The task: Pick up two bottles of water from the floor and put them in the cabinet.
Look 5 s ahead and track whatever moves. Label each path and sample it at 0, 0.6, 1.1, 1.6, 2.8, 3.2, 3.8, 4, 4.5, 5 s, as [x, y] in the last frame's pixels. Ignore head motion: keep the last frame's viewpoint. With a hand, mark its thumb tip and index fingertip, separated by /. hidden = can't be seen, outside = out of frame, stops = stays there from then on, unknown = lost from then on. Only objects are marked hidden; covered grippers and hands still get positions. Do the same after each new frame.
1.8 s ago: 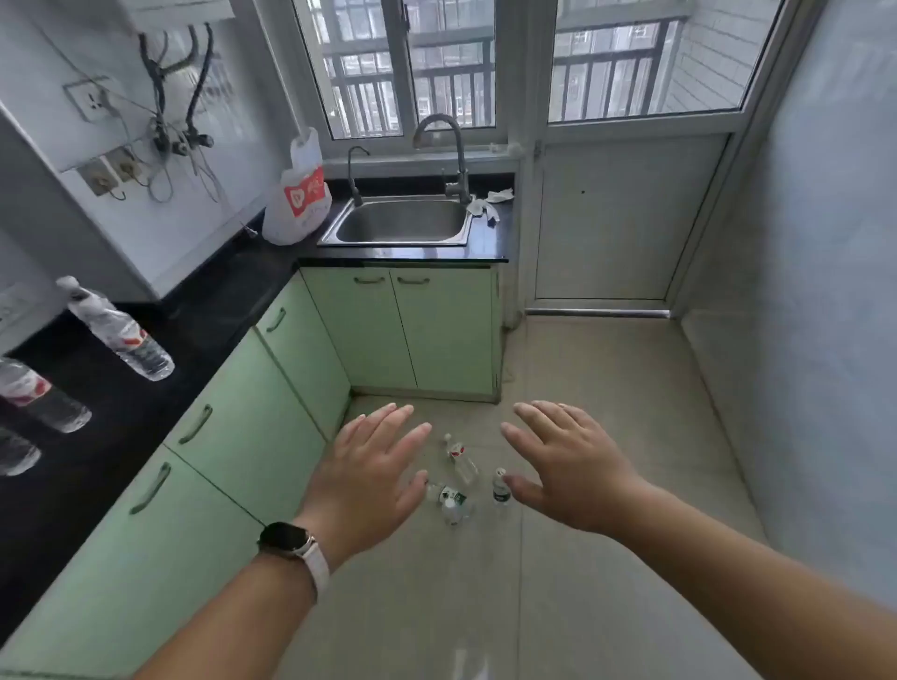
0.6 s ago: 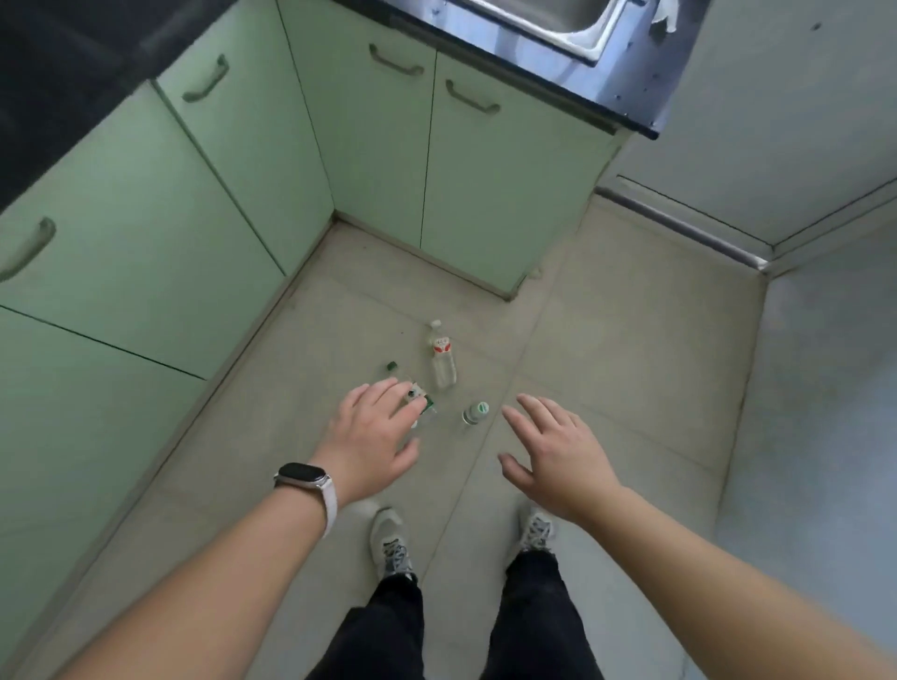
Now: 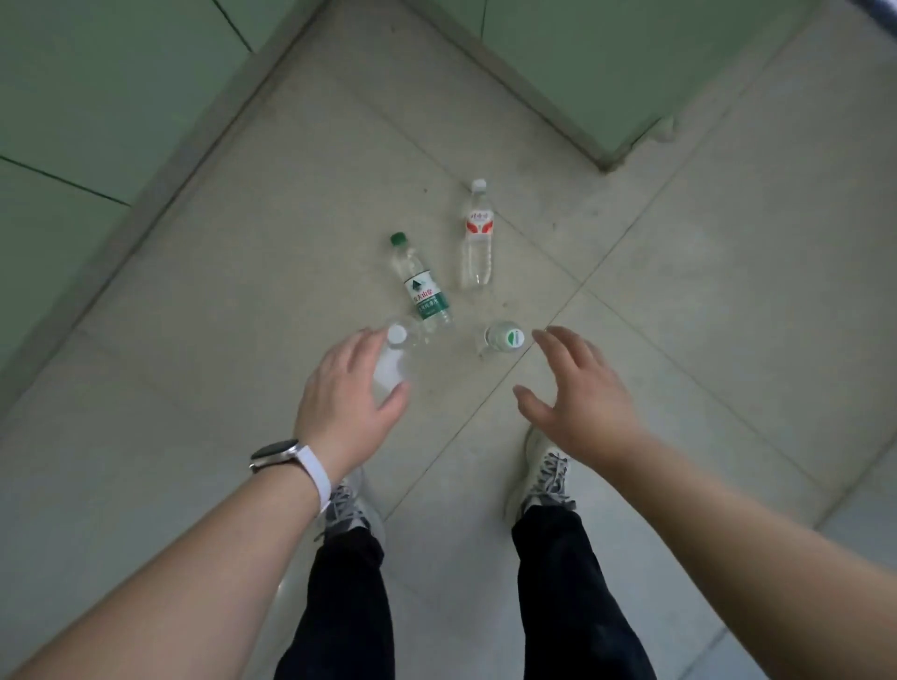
white-capped water bottle with red label: [395, 359] [395, 359] [405, 330] [350, 314] hidden hidden hidden hidden hidden hidden
white-capped water bottle with dark green label: [503, 338] [503, 338] [500, 323] [464, 304] hidden hidden hidden hidden hidden hidden
left hand: [405, 379]/[380, 333] [411, 352]/[381, 320] [421, 336]/[397, 314] [382, 323]/[347, 295] unknown
right hand: [518, 387]/[536, 330] [492, 354]/[521, 318] [484, 334]/[506, 311] [441, 320]/[470, 285] unknown

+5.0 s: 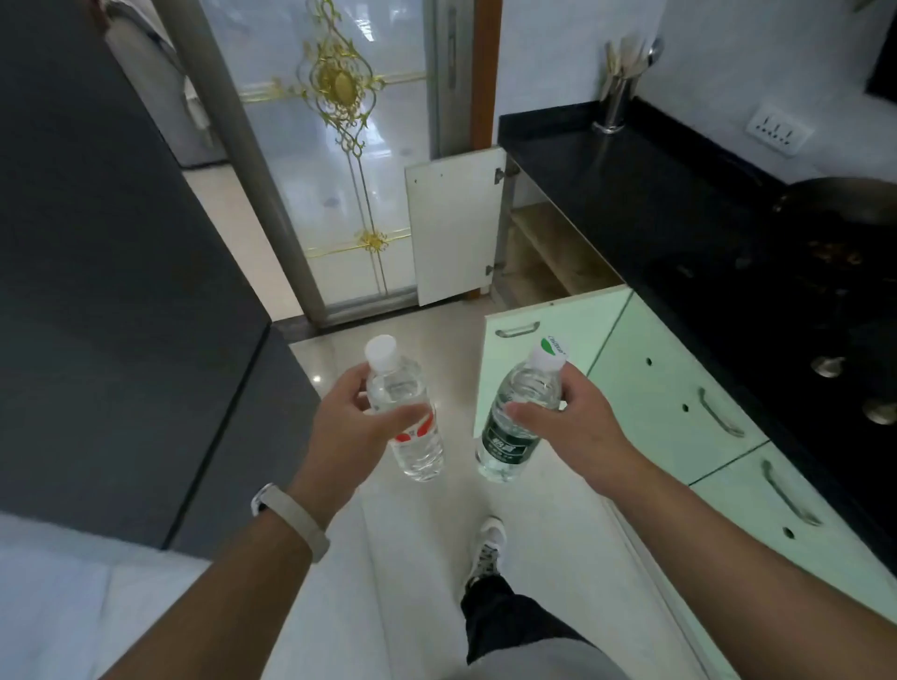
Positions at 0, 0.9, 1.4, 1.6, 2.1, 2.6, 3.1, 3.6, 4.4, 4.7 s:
white-capped water bottle with red label: [404, 411] [397, 186] [371, 120] [384, 112] [439, 109] [470, 113] [484, 149] [494, 215] [512, 243] [522, 225]
white-capped water bottle with dark green label: [520, 412] [463, 175] [414, 86] [417, 78] [479, 95] [510, 101] [508, 148] [508, 219] [517, 246] [519, 227]
left hand: [420, 411]/[397, 372] [408, 214]/[391, 195] [396, 166]/[394, 148] [409, 164]/[408, 142] [449, 154]/[452, 138] [474, 154]/[478, 140] [486, 189]/[493, 179] [497, 245]/[504, 234] [521, 261]/[529, 249] [539, 236]/[545, 224]
right hand: [508, 409]/[521, 378] [458, 210]/[469, 191] [437, 144]/[461, 137] [445, 145]/[462, 136] [487, 150]/[508, 146] [512, 153]/[530, 151] [506, 190]/[525, 189] [506, 248]/[524, 249] [529, 272]/[542, 267] [549, 252]/[557, 247]

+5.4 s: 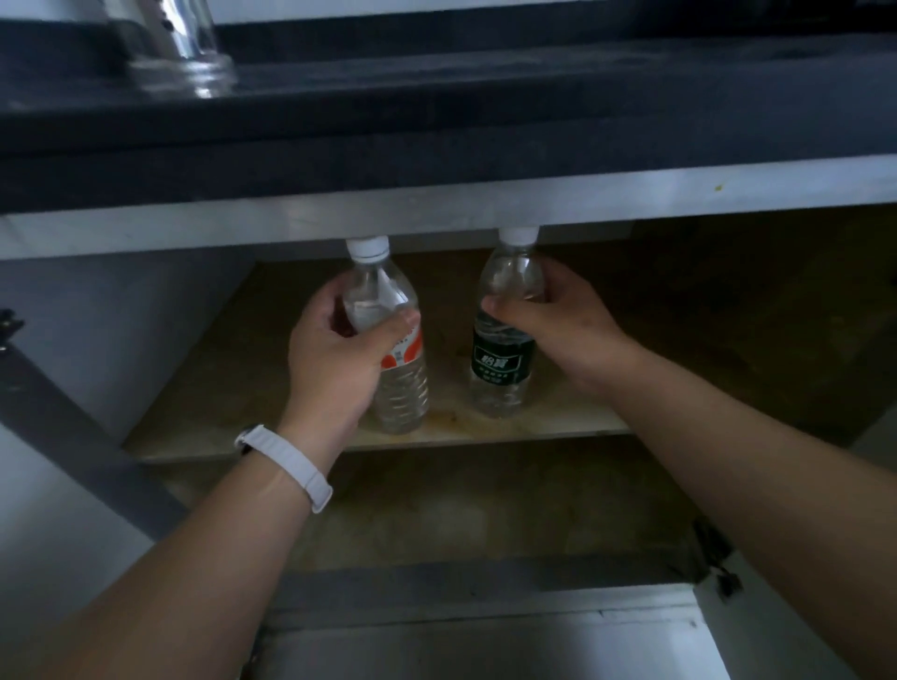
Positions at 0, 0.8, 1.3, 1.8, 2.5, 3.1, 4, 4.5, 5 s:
white-capped water bottle with red label: [388, 339] [381, 309] [368, 286] [368, 299] [368, 299] hidden hidden hidden hidden
white-capped water bottle with dark green label: [507, 325] [482, 303] [456, 276] [453, 287] [453, 287] hidden hidden hidden hidden
left hand: [409, 310]/[370, 268] [405, 356]/[372, 325] [395, 328]/[362, 299] [404, 359]/[389, 321] [364, 530]/[354, 470] unknown
right hand: [481, 297]/[498, 262] [462, 354]/[490, 306] [440, 322]/[463, 284] [460, 336]/[482, 283] [498, 492]/[500, 448] unknown

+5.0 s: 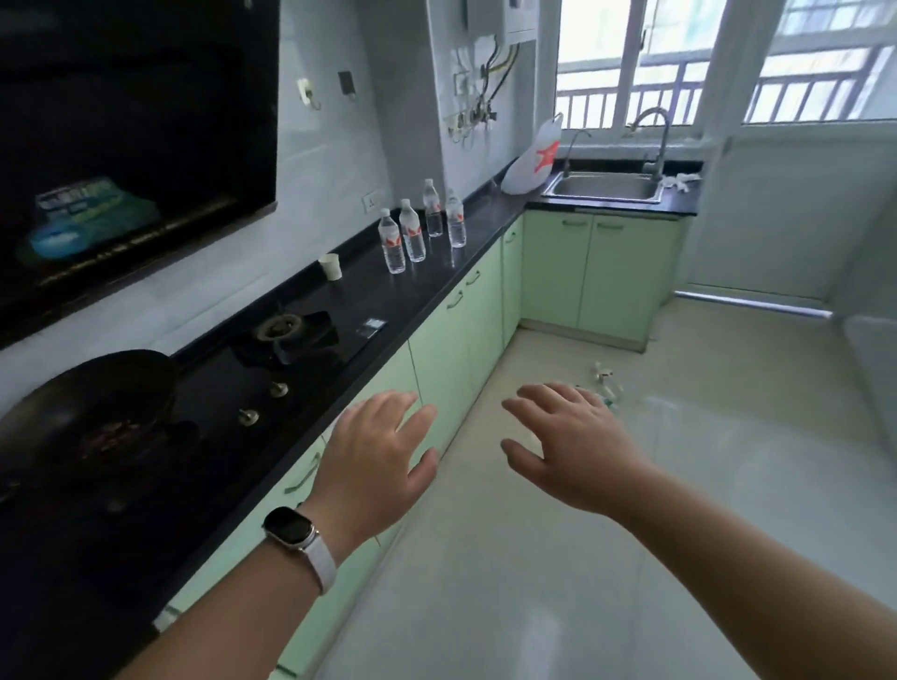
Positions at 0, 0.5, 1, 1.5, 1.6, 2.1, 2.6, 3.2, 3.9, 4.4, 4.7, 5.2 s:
left hand: [428, 448]/[423, 416] [518, 367]/[518, 346] [521, 312]/[523, 300] [588, 272]/[589, 263] [610, 258]/[609, 249] [698, 232]/[694, 224] [703, 220]/[701, 216] [673, 187]/[669, 187] [646, 203]/[636, 205] [612, 290]/[604, 290] [605, 343]/[597, 346] [603, 389]/[586, 392]
right hand: [505, 444]/[510, 413] [579, 369]/[590, 354] [571, 307]/[585, 302] [641, 277]/[649, 276] [663, 265]/[670, 265] [747, 228]/[748, 230] [741, 211]/[743, 211] [698, 180]/[697, 180] [662, 198]/[653, 202] [625, 281]/[619, 283] [616, 334]/[612, 333] [612, 378]/[614, 371]

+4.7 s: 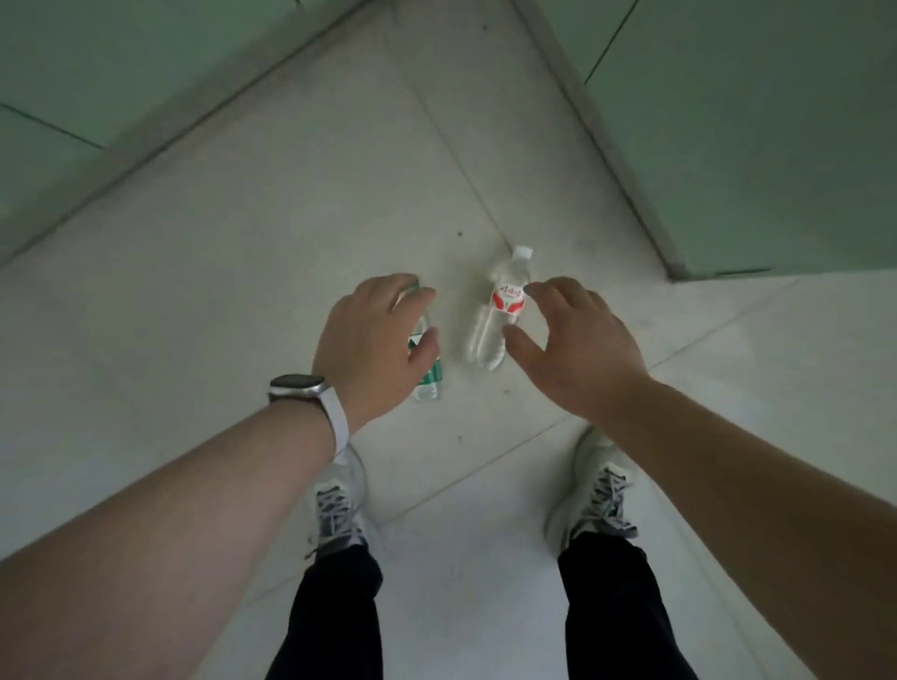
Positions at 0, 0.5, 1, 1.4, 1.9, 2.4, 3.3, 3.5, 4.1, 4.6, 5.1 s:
green-capped water bottle with green and white label: [425, 348] [425, 348] [422, 336] [416, 358] [248, 332] hidden hidden hidden hidden hidden hidden
white-capped water bottle with red label: [500, 308] [500, 308] [504, 304] [497, 337] [429, 289] hidden hidden hidden hidden hidden hidden
left hand: [427, 331]/[420, 301] [430, 346]/[400, 316] [442, 347]/[412, 329] [434, 376]/[407, 351] [299, 370]/[215, 321] unknown
right hand: [509, 322]/[527, 284] [486, 330]/[524, 303] [483, 315]/[511, 305] [480, 360]/[502, 337] [404, 377]/[449, 295] unknown

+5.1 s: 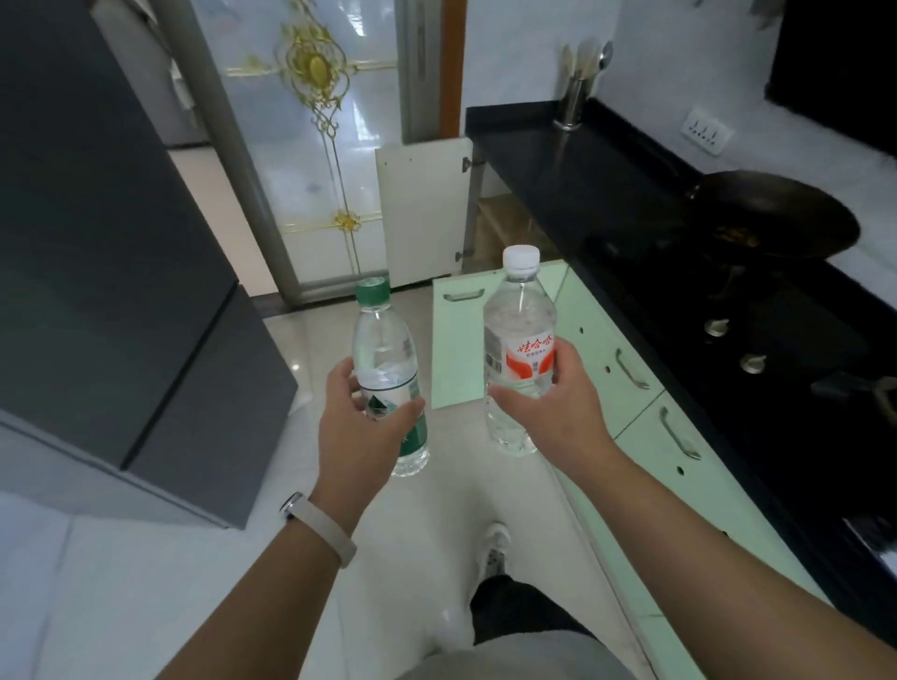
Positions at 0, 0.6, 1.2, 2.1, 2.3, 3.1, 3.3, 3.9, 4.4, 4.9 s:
green-capped water bottle with green and white label: [388, 379] [364, 225] [324, 169] [340, 123] [362, 115] [437, 114] [444, 119] [457, 179] [475, 245] [489, 236]
white-capped water bottle with red label: [519, 351] [445, 205] [401, 156] [395, 126] [412, 120] [475, 126] [475, 132] [471, 195] [490, 253] [504, 249]
left hand: [419, 403]/[368, 358] [386, 245]/[348, 210] [343, 184]/[313, 157] [348, 137]/[336, 112] [369, 128]/[359, 105] [437, 124]/[438, 108] [442, 129]/[448, 115] [452, 188]/[459, 175] [471, 255]/[477, 242] [487, 247]/[491, 229]
right hand: [490, 388]/[522, 345] [427, 228]/[449, 205] [383, 172]/[402, 153] [376, 135]/[403, 124] [392, 127]/[417, 121] [458, 130]/[479, 130] [458, 135]/[480, 134] [456, 192]/[477, 200] [477, 253]/[494, 254] [489, 252]/[507, 250]

